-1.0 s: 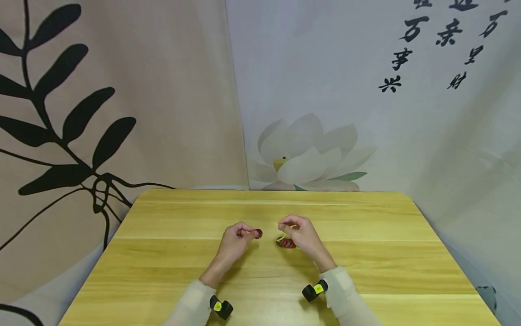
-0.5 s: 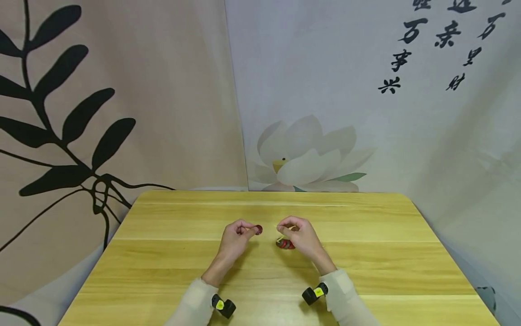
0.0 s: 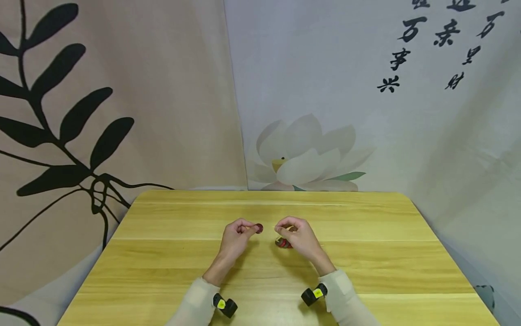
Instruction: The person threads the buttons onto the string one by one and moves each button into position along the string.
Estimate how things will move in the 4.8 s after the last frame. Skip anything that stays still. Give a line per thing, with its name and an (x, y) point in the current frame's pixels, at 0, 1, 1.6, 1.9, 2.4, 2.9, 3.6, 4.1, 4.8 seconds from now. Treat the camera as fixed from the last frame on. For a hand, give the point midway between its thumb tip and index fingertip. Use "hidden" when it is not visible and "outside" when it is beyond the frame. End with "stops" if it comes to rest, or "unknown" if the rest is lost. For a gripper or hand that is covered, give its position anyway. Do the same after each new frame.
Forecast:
dark red button: (259, 228) (263, 228) (264, 227) (265, 228) (266, 228) (267, 228) (267, 229) (270, 227) (270, 226)

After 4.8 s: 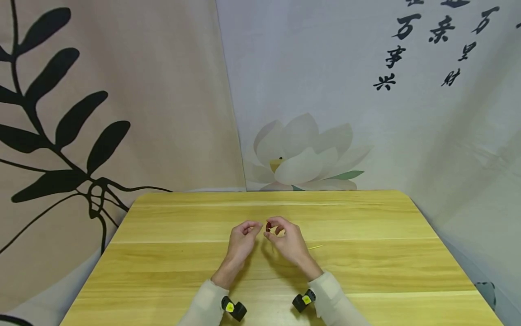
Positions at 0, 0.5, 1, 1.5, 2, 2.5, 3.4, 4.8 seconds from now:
dark red button: (269, 226) (269, 228) (269, 229) (269, 232) (269, 233) (271, 234) (273, 240) (277, 241)
yellow string: (275, 232) (275, 232) (276, 233) (275, 234) (275, 235) (275, 236) (271, 240) (271, 242)
left hand: (257, 225) (260, 227) (260, 228) (256, 226) (254, 225) (250, 224) (243, 225) (235, 235)
right hand: (260, 228) (260, 228) (260, 230) (261, 231) (262, 232) (264, 234) (267, 241) (271, 243)

